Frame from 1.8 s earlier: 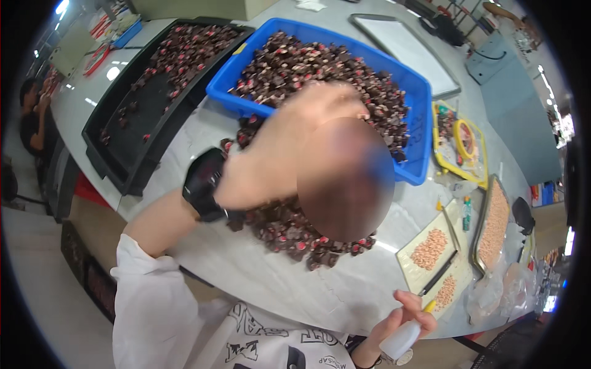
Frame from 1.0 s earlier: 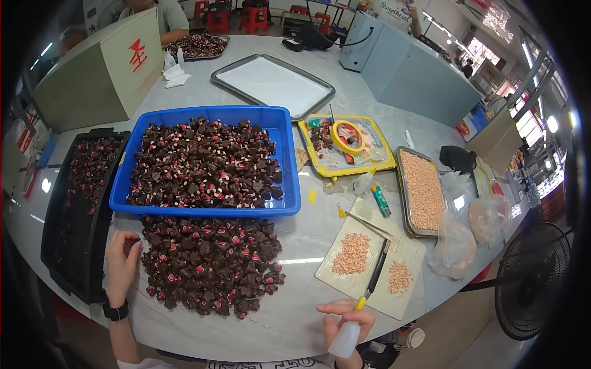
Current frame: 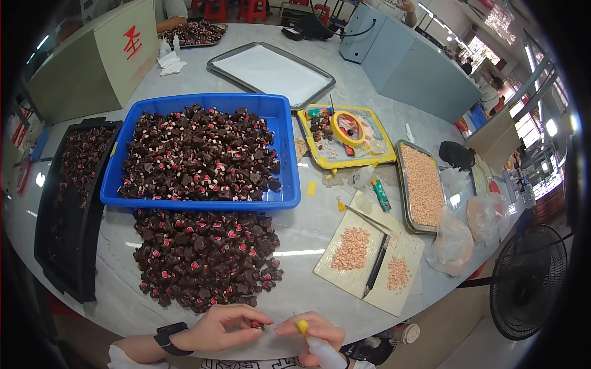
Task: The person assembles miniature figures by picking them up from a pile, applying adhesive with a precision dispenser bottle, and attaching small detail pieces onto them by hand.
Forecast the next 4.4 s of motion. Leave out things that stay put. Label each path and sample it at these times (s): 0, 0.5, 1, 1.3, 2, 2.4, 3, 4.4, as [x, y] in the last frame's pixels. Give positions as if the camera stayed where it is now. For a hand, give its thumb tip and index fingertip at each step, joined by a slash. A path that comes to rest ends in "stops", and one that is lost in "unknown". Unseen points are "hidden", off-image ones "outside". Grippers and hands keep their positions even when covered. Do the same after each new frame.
glue bottle with yellow nozzle: [322, 351] [287, 342] [289, 341] [293, 342] [317, 352] [317, 350] [312, 348] [364, 281]
left hand: [255, 335]/[265, 320] [247, 331]/[248, 317] [249, 339]/[256, 317] [246, 337]/[253, 316] [247, 338]/[260, 317] [246, 333]/[260, 311] [248, 333]/[262, 310] [250, 345]/[265, 327]
right hand: [306, 364]/[306, 326] [259, 338]/[267, 327] [264, 338]/[272, 328] [264, 339]/[272, 328] outside/[304, 335] outside/[291, 330] [314, 356]/[285, 329] [358, 270]/[366, 264]

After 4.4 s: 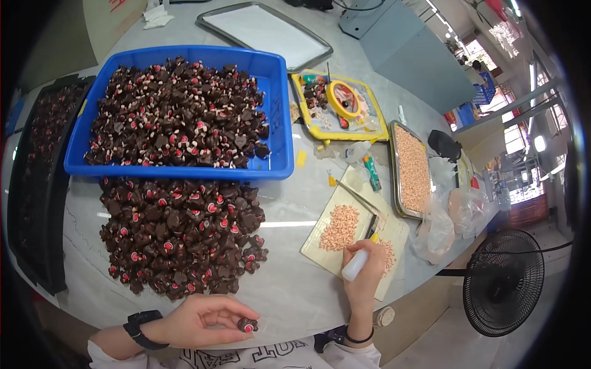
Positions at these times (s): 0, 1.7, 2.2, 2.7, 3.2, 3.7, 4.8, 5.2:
glue bottle with yellow nozzle: [356, 263] [331, 340] [288, 336] [298, 345] [295, 337] [286, 348] [292, 335] [280, 333]
brown miniature figure with red spot: [248, 326] [254, 332] [253, 330] [251, 320] [253, 314] [238, 319] [252, 331] [251, 326]
left hand: [240, 335]/[256, 314] [246, 340]/[264, 312] [244, 337]/[263, 300] [241, 332]/[255, 309] [247, 328]/[258, 300] [232, 329]/[243, 293] [244, 342]/[263, 307] [240, 336]/[259, 302]
right hand: [351, 251]/[361, 245] [303, 312]/[324, 313] [270, 312]/[271, 313] [267, 316]/[286, 322] [267, 305]/[290, 312] [261, 333]/[269, 330] [273, 317]/[280, 314] [267, 322]/[268, 312]

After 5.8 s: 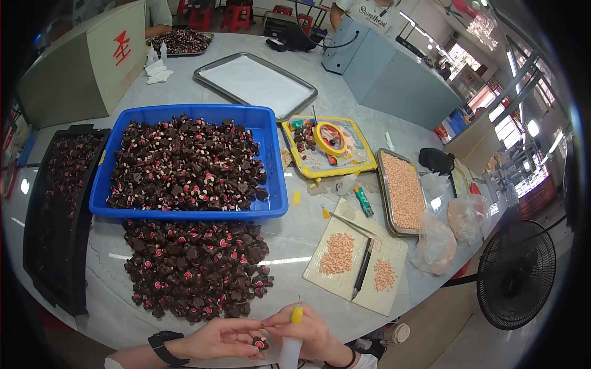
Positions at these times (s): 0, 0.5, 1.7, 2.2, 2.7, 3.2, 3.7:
glue bottle with yellow nozzle: [291, 349] [299, 344] [295, 339] [292, 335] [297, 335] [297, 332] hidden
brown miniature figure with red spot: [260, 343] [258, 329] [256, 332] [255, 331] [250, 329] [261, 340] hidden
left hand: [252, 349]/[268, 325] [250, 338]/[261, 318] [254, 338]/[259, 323] [253, 335]/[256, 315] [249, 335]/[255, 318] [262, 348]/[263, 316] [281, 356]/[286, 330]
right hand: [271, 338]/[274, 327] [271, 348]/[274, 333] [269, 343]/[265, 333] [267, 344]/[265, 326] [267, 346]/[265, 335] [269, 349]/[276, 340] [296, 350]/[323, 336]

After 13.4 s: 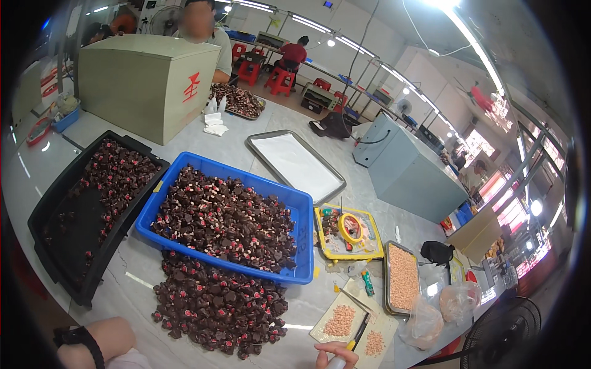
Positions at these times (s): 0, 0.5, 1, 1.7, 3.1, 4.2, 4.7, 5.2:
glue bottle with yellow nozzle: [338, 362] [342, 357] [354, 363] outside outside outside stops
brown miniature figure with red spot: hidden hidden hidden hidden [145, 315] [276, 361] stops
right hand: [321, 350]/[334, 347] [324, 351]/[338, 348] [331, 357]/[347, 354] [342, 365]/[356, 363] outside/[361, 365] outside/[298, 368] outside/[297, 368] outside/[301, 368]

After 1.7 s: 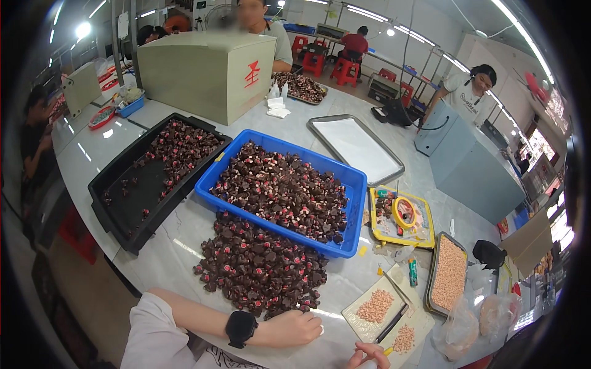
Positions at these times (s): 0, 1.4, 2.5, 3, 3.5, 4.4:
glue bottle with yellow nozzle: [371, 363] outside [329, 358] [331, 357] [331, 358] [379, 333]
brown miniature figure with red spot: hidden [186, 261] [297, 327] [298, 329] [299, 326] [289, 347]
left hand: [308, 332]/[312, 328] [199, 275]/[198, 261] [291, 324]/[302, 320] [292, 326]/[302, 323] [295, 322]/[302, 321] [279, 351]/[299, 341]
right hand: [361, 349]/[375, 350] [356, 354]/[380, 354] [329, 362]/[315, 337] [326, 362]/[314, 339] [321, 365]/[317, 338] [377, 330]/[385, 321]

